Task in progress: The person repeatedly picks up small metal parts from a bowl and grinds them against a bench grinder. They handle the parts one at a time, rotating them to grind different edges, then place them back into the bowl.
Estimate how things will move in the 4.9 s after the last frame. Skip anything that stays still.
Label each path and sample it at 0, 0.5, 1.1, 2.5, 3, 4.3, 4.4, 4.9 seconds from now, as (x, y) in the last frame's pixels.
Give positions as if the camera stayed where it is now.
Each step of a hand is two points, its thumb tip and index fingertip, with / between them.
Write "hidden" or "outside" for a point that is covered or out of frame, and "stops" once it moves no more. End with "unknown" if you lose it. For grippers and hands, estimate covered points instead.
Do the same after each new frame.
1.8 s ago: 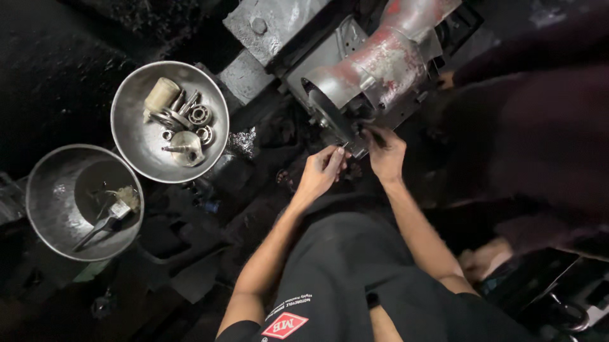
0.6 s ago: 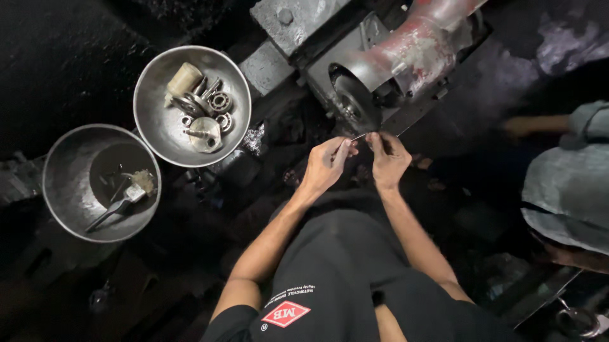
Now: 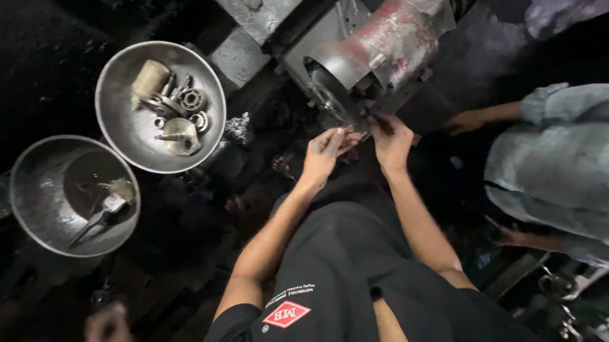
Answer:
left hand: (339, 130)/(352, 130) (335, 135)/(345, 130) (333, 146)/(335, 135) (341, 148)/(340, 142) (337, 130)/(350, 126) (338, 131)/(350, 126) (340, 133)/(351, 126) (345, 135)/(351, 126)
right hand: (373, 122)/(377, 116) (362, 122)/(364, 120) (359, 130)/(361, 123) (361, 135)/(363, 127) (366, 118)/(367, 115) stops

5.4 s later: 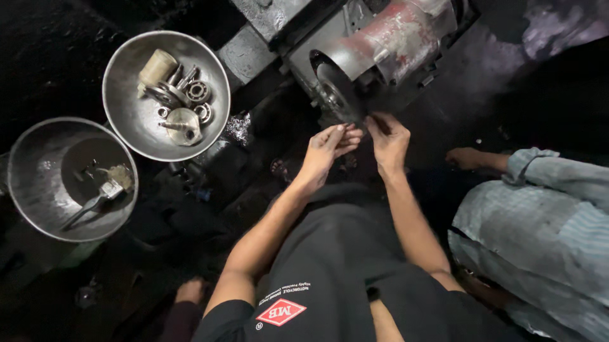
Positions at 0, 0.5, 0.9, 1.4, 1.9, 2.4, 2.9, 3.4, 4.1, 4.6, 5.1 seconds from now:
small metal engine valve: (354, 125) (352, 124) (352, 131) (355, 125) (354, 124) (358, 136) (357, 128) (353, 130) (354, 131) (356, 130) (348, 142)
left hand: (339, 126)/(354, 126) (339, 128)/(350, 125) (337, 142)/(340, 135) (344, 129)/(358, 126) (342, 128)/(355, 125) (349, 147)/(352, 136) (345, 134)/(356, 129) (343, 133)/(353, 128) (341, 134)/(354, 131) (344, 137)/(355, 132) (345, 158)/(343, 146)
right hand: (369, 121)/(372, 115) (364, 119)/(367, 115) (363, 131)/(363, 124) (371, 120)/(372, 115) (366, 120)/(366, 119) (370, 133)/(369, 128) (370, 122)/(370, 117) (365, 123)/(365, 122) (366, 125)/(369, 120) (368, 127)/(370, 124) (357, 141)/(353, 137)

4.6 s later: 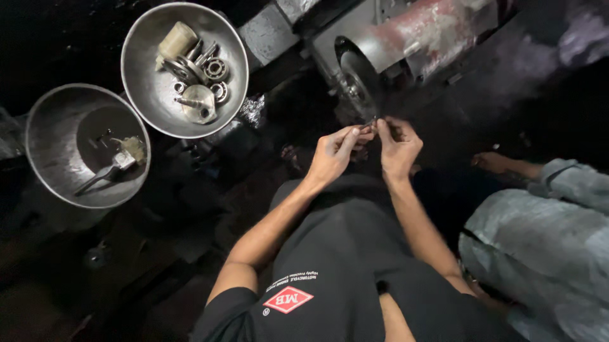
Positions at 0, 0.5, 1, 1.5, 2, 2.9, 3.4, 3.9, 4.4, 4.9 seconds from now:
small metal engine valve: (368, 125) (360, 137) (347, 131) (352, 125) (349, 124) (349, 126) (348, 126) (360, 129) (353, 139) (348, 129)
left hand: (356, 132)/(368, 128) (357, 153)/(356, 140) (350, 144)/(347, 135) (348, 135)/(346, 127) (346, 134)/(347, 125) (345, 133)/(349, 127) (346, 132)/(349, 127) (356, 139)/(361, 134) (353, 148)/(358, 139) (346, 134)/(348, 124)
right hand: (380, 123)/(382, 120) (368, 137)/(365, 132) (356, 130)/(346, 125) (359, 124)/(351, 123) (358, 124)/(351, 122) (359, 122)/(356, 121) (358, 122)/(357, 121) (367, 123)/(367, 122) (361, 135)/(357, 128) (355, 124)/(347, 122)

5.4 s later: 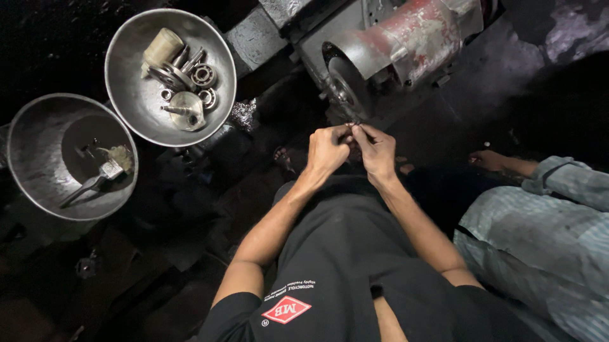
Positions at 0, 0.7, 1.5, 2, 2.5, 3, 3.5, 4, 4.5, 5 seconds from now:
small metal engine valve: (349, 131) (366, 146) (342, 126) (346, 128) (352, 136) (365, 124) (367, 119) stops
left hand: (348, 136)/(351, 130) (355, 147)/(357, 138) (337, 134)/(341, 123) (343, 135)/(348, 127) (345, 131)/(344, 122) (360, 122)/(361, 124) (360, 121)/(361, 122) (360, 118)/(361, 117) stops
right hand: (355, 129)/(351, 126) (356, 143)/(361, 137) (349, 127)/(345, 122) (350, 127)/(350, 122) (356, 144)/(360, 139) (368, 128)/(370, 122) (370, 119)/(365, 126) (371, 119)/(370, 118) (370, 121)/(371, 119) (375, 114)/(370, 118)

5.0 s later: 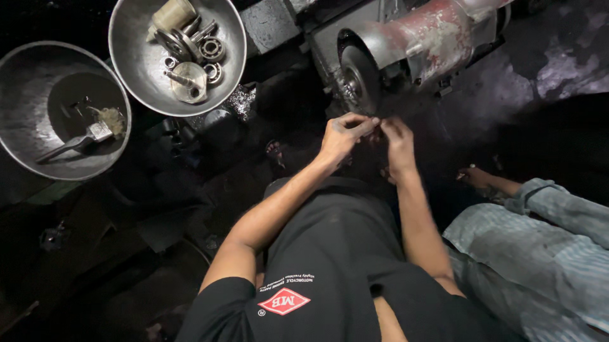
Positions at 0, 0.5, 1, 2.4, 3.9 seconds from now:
small metal engine valve: (379, 121) (380, 121) (376, 121) (367, 130) (343, 104)
left hand: (374, 122)/(372, 124) (373, 122)/(370, 123) (372, 121)/(370, 124) (358, 128)/(360, 124) (348, 101)/(348, 106)
right hand: (386, 122)/(381, 126) (384, 120)/(377, 128) (379, 123)/(376, 132) (376, 134)/(375, 137) (400, 93)/(380, 128)

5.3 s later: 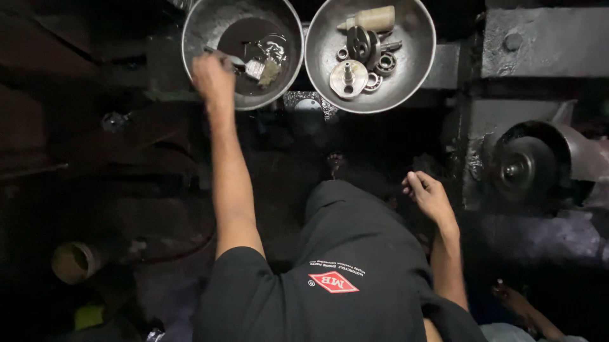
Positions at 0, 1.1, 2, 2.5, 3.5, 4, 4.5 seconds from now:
small metal engine valve: hidden (392, 84) (477, 213) (479, 211) (478, 209) (483, 218) (479, 211)
paintbrush with dark handle: (245, 66) (307, 76) stops
left hand: (230, 61)/(224, 59) (389, 82)/(390, 70) (470, 209)/(469, 214) (470, 204)/(470, 208) (474, 200)/(473, 207) (479, 210)/(478, 214) (472, 203)/(473, 207)
right hand: (409, 174)/(404, 183) (430, 198)/(423, 201) (495, 218)/(499, 216) (492, 215)/(495, 214) (490, 214)/(496, 212) (501, 220)/(506, 218) (490, 218)/(493, 216)

